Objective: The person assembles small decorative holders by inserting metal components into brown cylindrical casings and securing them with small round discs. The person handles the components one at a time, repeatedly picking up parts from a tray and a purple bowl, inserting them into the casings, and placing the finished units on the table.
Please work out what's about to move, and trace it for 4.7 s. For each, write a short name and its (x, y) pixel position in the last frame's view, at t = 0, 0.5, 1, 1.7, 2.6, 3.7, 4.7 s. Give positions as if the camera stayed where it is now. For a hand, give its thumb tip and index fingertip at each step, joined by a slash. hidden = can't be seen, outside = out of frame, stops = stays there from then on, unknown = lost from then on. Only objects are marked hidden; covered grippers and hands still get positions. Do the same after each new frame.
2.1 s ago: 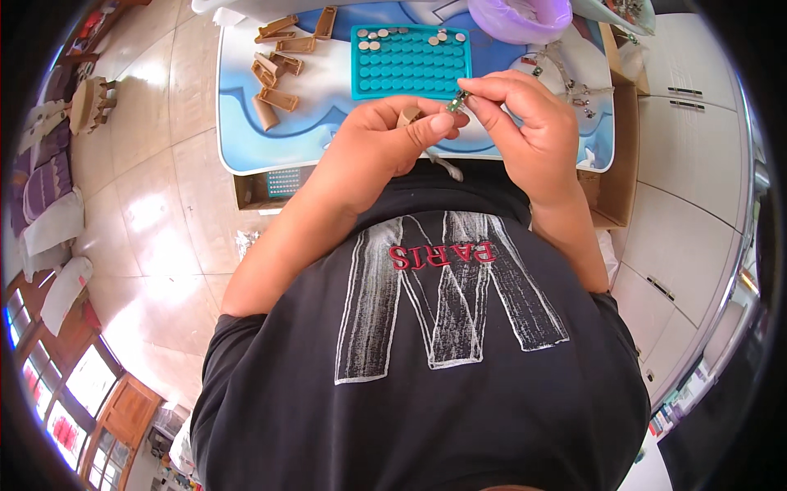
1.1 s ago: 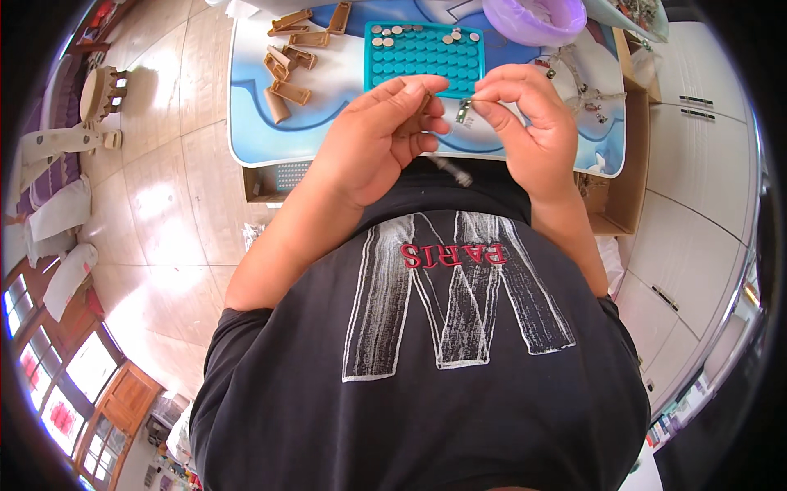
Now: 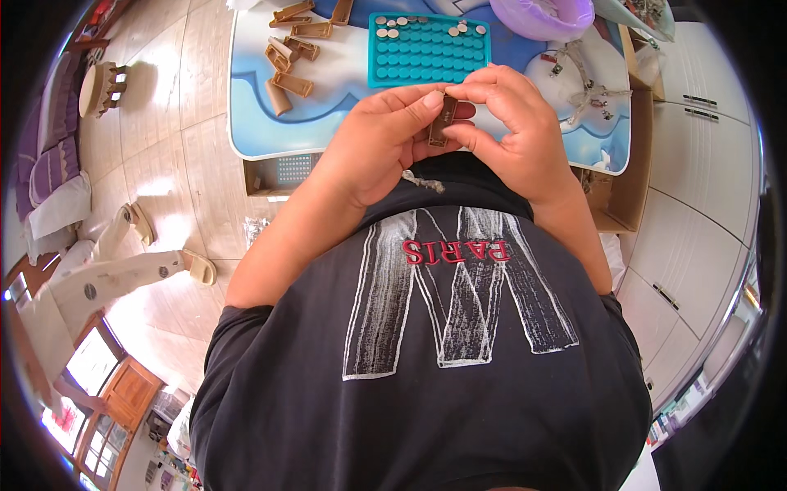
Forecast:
brown plastic casing half: (441, 120) (440, 117) (432, 101) (426, 82) (422, 99) (401, 98) (387, 85)
small circuit board with wire bundle: (446, 107) (445, 101) (433, 90) (419, 70) (422, 86) (402, 87) (386, 73)
silver button battery: hidden hidden hidden hidden hidden (457, 36) (389, 75)
left hand: (434, 90)/(464, 97) (429, 87)/(462, 93) (417, 74)/(441, 72) (408, 63)/(422, 54) (403, 74)/(423, 69) (386, 79)/(407, 72) (371, 69)/(393, 57)
right hand: (458, 123)/(462, 95) (457, 111)/(457, 92) (448, 127)/(468, 110) (429, 120)/(452, 74) (432, 132)/(432, 110) (461, 37)/(462, 32) (406, 44)/(411, 39)

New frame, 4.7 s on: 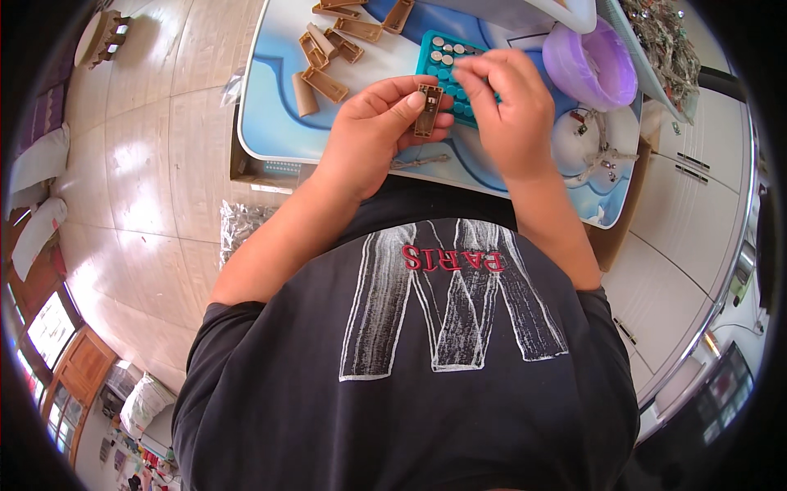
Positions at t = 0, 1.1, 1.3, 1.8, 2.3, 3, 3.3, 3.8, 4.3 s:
brown plastic casing half: (427, 110) (426, 110) (426, 110) (423, 112) (421, 114) (423, 122) (441, 129) (451, 140) (479, 174)
small circuit board with wire bundle: (429, 98) (429, 97) (429, 97) (424, 97) (426, 99) (427, 109) (446, 117) (457, 126) (489, 163)
brown plastic casing cover: hidden hidden hidden hidden hidden (489, 48) (541, 140) (544, 152) (512, 174)
silver button battery: (432, 101) (430, 99) (430, 99) hidden hidden (428, 116) (447, 123) (457, 133) (485, 169)
silver button battery: hidden hidden (431, 93) hidden hidden (430, 109) (449, 118) (459, 127) (490, 163)
silver button battery: hidden hidden (440, 63) (429, 93) (430, 97) (432, 103) (451, 112) (461, 122) (494, 158)
right hand: (459, 74)/(466, 71) (442, 58)/(444, 46) (447, 68)/(457, 62) (436, 96)/(449, 91) (447, 85)/(450, 81) (506, 35)/(503, 23) (561, 132)/(560, 124) (546, 172)/(562, 154) (532, 168)/(537, 156)

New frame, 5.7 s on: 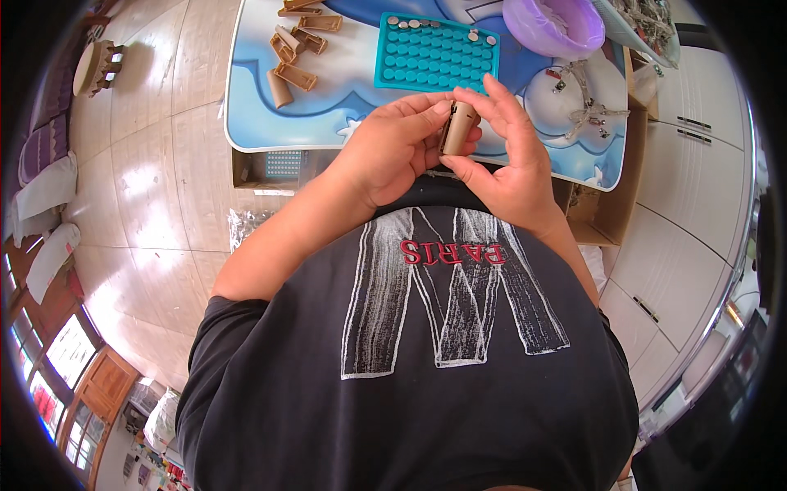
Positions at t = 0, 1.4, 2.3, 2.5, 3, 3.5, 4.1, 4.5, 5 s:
brown plastic casing half: (448, 129) (484, 129) (449, 131) (445, 126) (444, 128) (450, 119) (445, 115) (449, 120) (451, 123)
brown plastic casing cover: (459, 129) (485, 123) (453, 131) (448, 127) (446, 129) (452, 119) (447, 115) (451, 120) (453, 123)
small clear plastic tab: hidden hidden hidden hidden hidden (585, 9) (470, 105) (468, 112) (469, 113)
left hand: (442, 99)/(471, 108) (466, 140)/(465, 120) (452, 111)/(467, 113) (446, 103)/(461, 110) (446, 103)/(461, 110) (442, 91)/(472, 97) (437, 89)/(466, 96) (446, 93)/(470, 105) (447, 94)/(471, 106)
right hand: (450, 160)/(489, 78) (503, 129)/(498, 103) (542, 8)/(536, 3) (542, 9)/(538, 1) (549, 6)/outside (588, 11)/(580, 10) (482, 114)/(494, 113) (477, 118)/(489, 114) (480, 121)/(488, 114)

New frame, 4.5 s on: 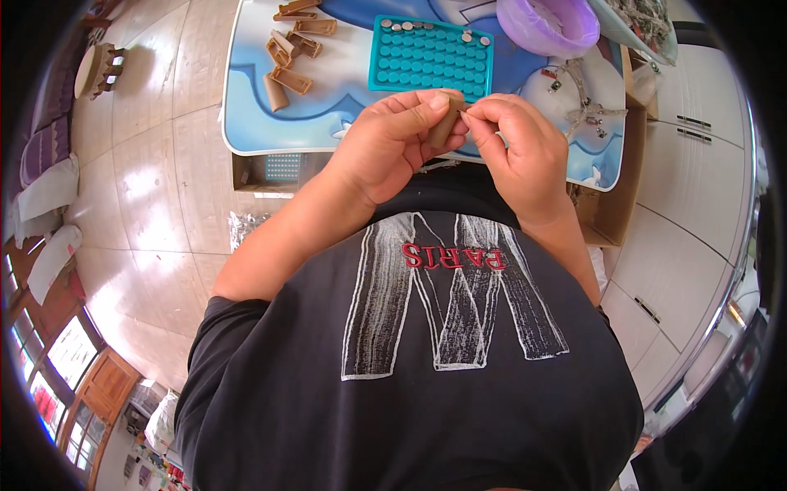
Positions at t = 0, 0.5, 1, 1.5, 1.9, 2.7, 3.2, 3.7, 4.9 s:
brown plastic casing half: (443, 122) (444, 124) (442, 125) (583, 158) (622, 209) hidden hidden hidden hidden
brown plastic casing cover: (445, 122) (447, 124) (444, 125) (583, 156) (622, 208) hidden hidden hidden hidden
brown plastic casing half: (282, 42) (282, 42) (282, 42) hidden hidden (293, 29) (265, 10) (404, 96) (413, 108)
small circuit board with wire bundle: hidden hidden hidden hidden hidden (657, 140) (537, 107) (453, 105) (459, 118)
left hand: (439, 94)/(463, 106) (440, 95)/(465, 107) (441, 99)/(464, 112) (338, 53)/(349, 27) (301, 42)/(311, 23) (285, 8)/outside (282, 1)/outside (445, 86)/(448, 98) (453, 109)/(453, 119)
right hand: (471, 119)/(482, 115) (474, 122)/(481, 114) (466, 122)/(474, 116) (627, 160)/(588, 134) (634, 208)/(630, 209) (651, 138)/(655, 140) (532, 117)/(533, 113) (463, 116)/(472, 98) (473, 117)/(471, 110)

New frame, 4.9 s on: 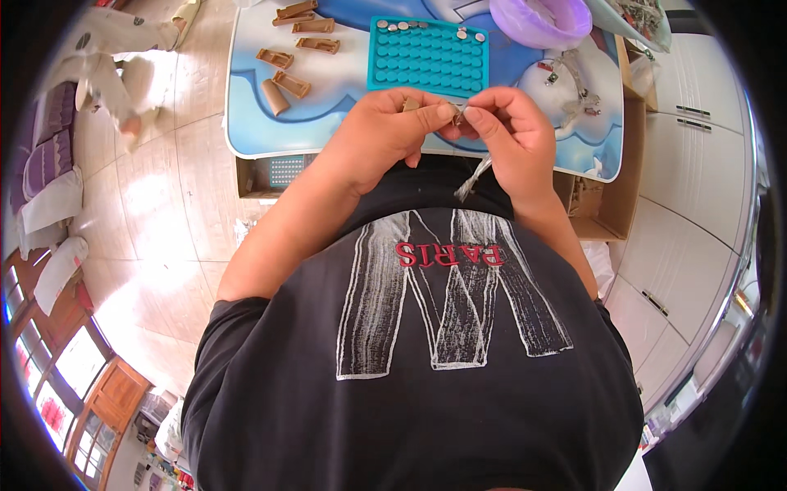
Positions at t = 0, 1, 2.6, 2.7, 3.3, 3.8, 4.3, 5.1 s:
brown plastic casing half: (411, 107) hidden (419, 117) (419, 117) (411, 124) (390, 99) (387, 98) (381, 101)
small circuit board with wire bundle: (457, 115) (458, 113) (422, 97) (422, 97) (418, 101) (394, 83) (393, 82) (390, 88)
left hand: (451, 107)/(452, 117) (418, 89)/(438, 103) (419, 95)/(434, 79) (419, 95)/(433, 78) (414, 96)/(435, 83) (386, 76)/(400, 62) (382, 74)/(396, 61) (379, 80)/(396, 69)
right hand: (471, 113)/(469, 107) (467, 112)/(468, 110) (438, 102)/(445, 98) (438, 102)/(445, 98) (432, 100)/(443, 94) (402, 139)/(417, 124) (409, 130)/(411, 120) (396, 138)/(395, 121)

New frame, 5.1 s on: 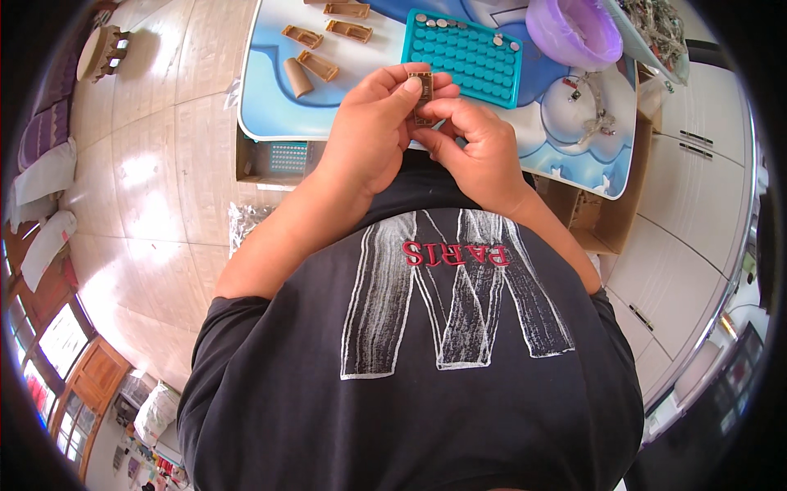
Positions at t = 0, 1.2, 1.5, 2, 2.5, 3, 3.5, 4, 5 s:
silver button battery: hidden hidden hidden hidden (461, 24) (427, 76) (424, 75) (427, 75) hidden
silver button battery: hidden hidden hidden hidden hidden hidden hidden (488, 47) (421, 75)
right hand: (422, 136)/(424, 119) (437, 88)/(449, 84) (435, 93)/(444, 87) (443, 81)/(448, 73) (466, 26)/(469, 19) (439, 80)/(445, 73) (501, 40)/(502, 29) (493, 51)/(495, 46) (435, 83)/(434, 73)

